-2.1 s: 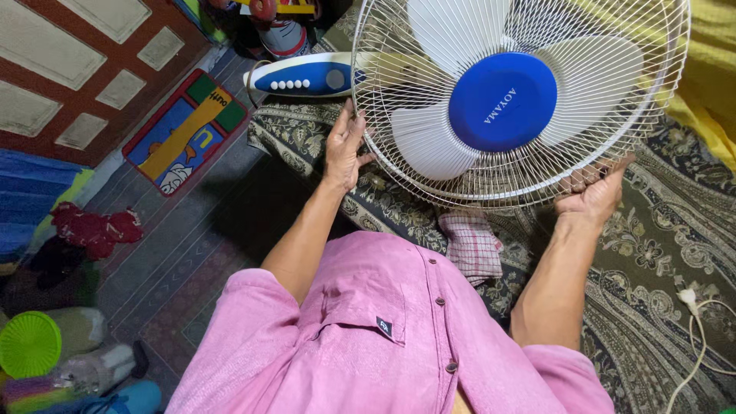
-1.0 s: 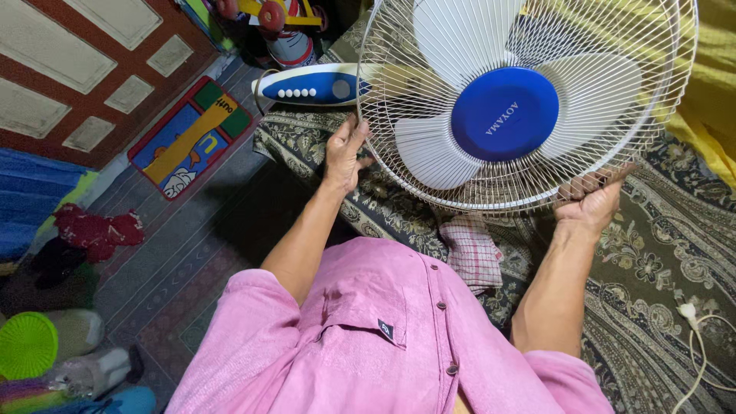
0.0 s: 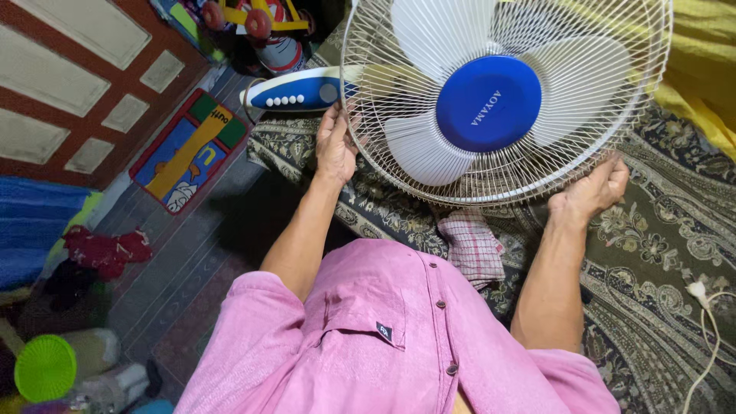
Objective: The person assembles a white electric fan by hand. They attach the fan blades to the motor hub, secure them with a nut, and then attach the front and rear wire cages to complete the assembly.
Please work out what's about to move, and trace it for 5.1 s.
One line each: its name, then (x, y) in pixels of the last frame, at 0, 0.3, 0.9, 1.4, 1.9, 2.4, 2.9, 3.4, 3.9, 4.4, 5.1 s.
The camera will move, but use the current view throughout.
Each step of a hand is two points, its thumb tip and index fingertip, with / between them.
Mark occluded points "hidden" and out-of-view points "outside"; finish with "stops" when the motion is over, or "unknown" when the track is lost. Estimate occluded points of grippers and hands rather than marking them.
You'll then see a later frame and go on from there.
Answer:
white electric fan with wire cage and blue hub: (489, 102) (490, 98) (490, 103) (492, 116) (491, 122) (500, 107) (501, 102) (495, 90) (504, 60) stops
left hand: (343, 113)/(345, 101) (342, 111)/(343, 101) (346, 105)/(346, 92) (349, 110)/(350, 97) (351, 108)/(349, 95) (350, 107)/(349, 96) (340, 85)/(344, 72) (347, 19)/(346, 7) outside outside outside
right hand: (618, 154)/(604, 155) (610, 152)/(592, 151) (584, 164)/(594, 152) (575, 172)/(595, 156) (580, 170)/(596, 161) (591, 161)/(603, 156) (623, 146)/(610, 145) (651, 85)/(643, 85) (682, 1)/(670, 7) outside outside

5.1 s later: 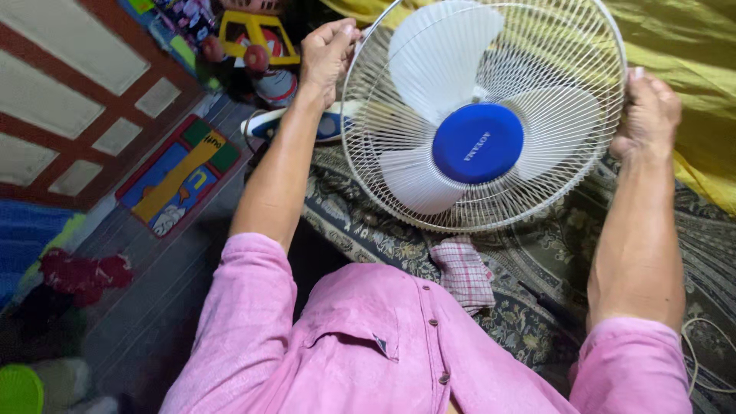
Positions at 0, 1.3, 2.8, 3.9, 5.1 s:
white electric fan with wire cage and blue hub: (477, 138) (442, 229) (519, 224) stops
black screwdriver: (552, 308) (552, 308) (587, 350) (614, 333) (460, 125)
left hand: (348, 29)/(354, 23) (362, 254)/(360, 239) (524, 356)/(542, 333) (543, 326)/(557, 321) (399, 116)/(392, 89)
right hand: (636, 70)/(627, 78) (514, 264)/(516, 251) (594, 357)/(597, 350) (615, 323)/(619, 325) (517, 64)/(520, 61)

